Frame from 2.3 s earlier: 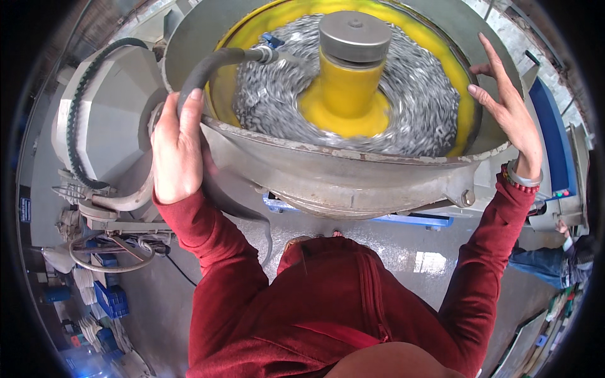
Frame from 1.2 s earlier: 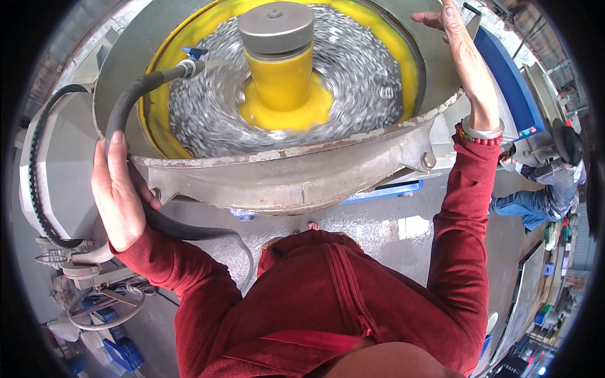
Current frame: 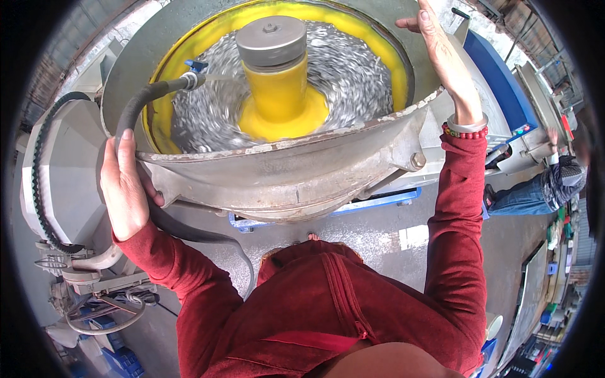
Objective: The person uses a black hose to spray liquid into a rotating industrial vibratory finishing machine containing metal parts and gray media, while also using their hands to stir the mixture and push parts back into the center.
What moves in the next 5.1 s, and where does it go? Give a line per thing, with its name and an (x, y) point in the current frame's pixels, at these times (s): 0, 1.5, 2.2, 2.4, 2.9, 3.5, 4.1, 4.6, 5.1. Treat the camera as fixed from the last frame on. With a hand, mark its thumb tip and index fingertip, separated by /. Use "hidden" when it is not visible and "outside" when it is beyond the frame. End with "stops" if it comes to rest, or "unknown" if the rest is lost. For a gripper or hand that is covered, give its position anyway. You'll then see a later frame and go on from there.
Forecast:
right hand: (427, 19)/outside (425, 18)/outside (424, 17)/outside (416, 22)/outside (421, 24)/outside (425, 27)/(411, 34) (417, 26)/(427, 1) (374, 42)/outside (377, 56)/(387, 9)

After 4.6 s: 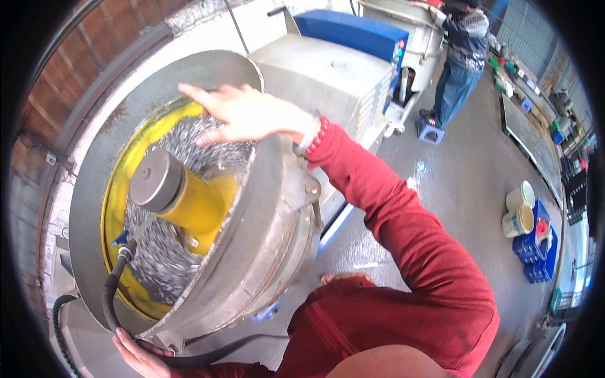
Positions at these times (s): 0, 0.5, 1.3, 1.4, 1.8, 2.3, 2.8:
black hose with blue valve: (109, 307) (114, 314) (110, 320) stops
left hand: (112, 330)/(125, 328) (120, 330)/(124, 328) (116, 335)/(134, 337) (116, 335)/(134, 338) (116, 332)/(134, 336) (119, 330)/(130, 326) (118, 332)/(134, 335)
right hand: (199, 144)/(187, 83) (211, 150)/(190, 101) (203, 98)/(196, 62) (203, 100)/(196, 63) (205, 95)/(194, 63) (207, 89)/(198, 65) (211, 124)/(186, 90)

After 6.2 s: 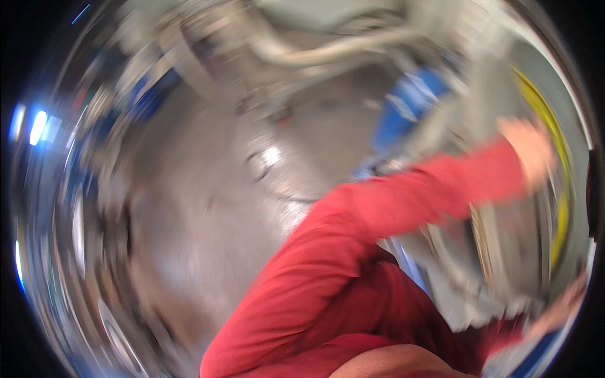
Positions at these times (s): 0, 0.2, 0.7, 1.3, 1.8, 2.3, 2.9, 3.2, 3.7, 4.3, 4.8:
left hand: (532, 169)/(530, 159) (526, 140)/(515, 125) (535, 131)/(516, 133) (533, 125)/(514, 131) (533, 128)/(516, 133) (533, 129)/(514, 133) (533, 123)/(516, 129) (532, 122)/(514, 128) (533, 133)/(518, 130) (533, 133)/(519, 128) (533, 129)/(514, 132)

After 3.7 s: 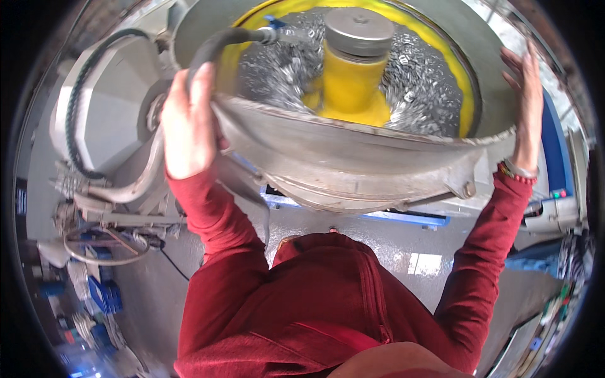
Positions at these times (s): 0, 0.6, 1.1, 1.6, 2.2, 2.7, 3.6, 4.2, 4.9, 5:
right hand: (526, 54)/(523, 42) (503, 51)/(512, 37) (497, 50)/(506, 31) (493, 51)/(506, 33) (492, 51)/(502, 31) (491, 52)/(502, 32) (491, 52)/(503, 33) (489, 51)/(501, 32) (496, 57)/(505, 37) (496, 57)/(508, 36)

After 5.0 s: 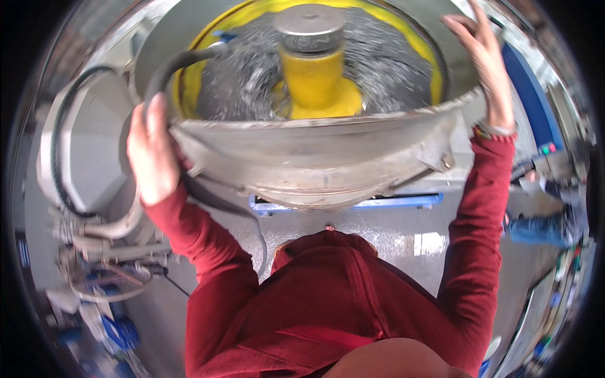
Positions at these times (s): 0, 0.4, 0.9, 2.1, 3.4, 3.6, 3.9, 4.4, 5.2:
black hose with blue valve: (159, 80) (155, 82) (155, 84) (163, 75) (156, 81) (152, 86) (152, 88) (150, 92) (152, 122)
left hand: (155, 102)/(165, 112) (150, 102)/(160, 123) (150, 102)/(161, 124) (142, 102)/(154, 111) (148, 100)/(162, 119) (142, 107)/(159, 121) (143, 107)/(158, 117) (150, 104)/(162, 119) (166, 110)/(158, 96)
right hand: (451, 22)/outside (452, 20)/outside (452, 21)/outside (425, 16)/outside (453, 16)/outside (454, 16)/outside (459, 17)/outside (457, 18)/outside (135, 115)/(159, 99)

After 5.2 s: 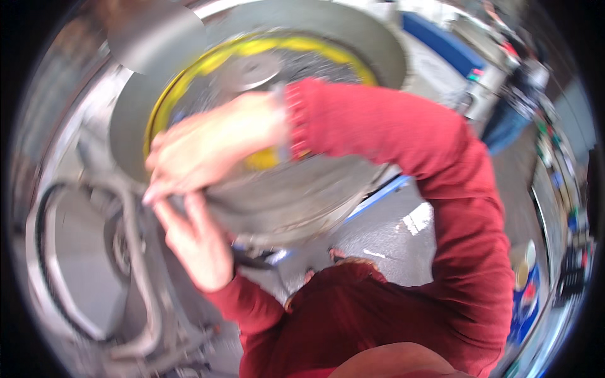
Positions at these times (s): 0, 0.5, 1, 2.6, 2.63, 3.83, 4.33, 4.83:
black hose with blue valve: (178, 204) (205, 230) (199, 214) (152, 174) (153, 181) (157, 160) (158, 170) (156, 166)
left hand: (195, 186)/(170, 178) (237, 248)/(204, 219) (232, 235)/(210, 212) (169, 197)/(149, 198) (171, 195)/(151, 196) (164, 189)/(181, 189) (167, 196)/(181, 190) (165, 198)/(184, 193)
right hand: (164, 200)/(171, 180) (166, 201)/(198, 175) (160, 193)/(156, 159) (330, 86)/(322, 56) (331, 85)/(324, 56) (371, 39)/(374, 10) (421, 31)/(412, 6) (417, 32)/(411, 14)

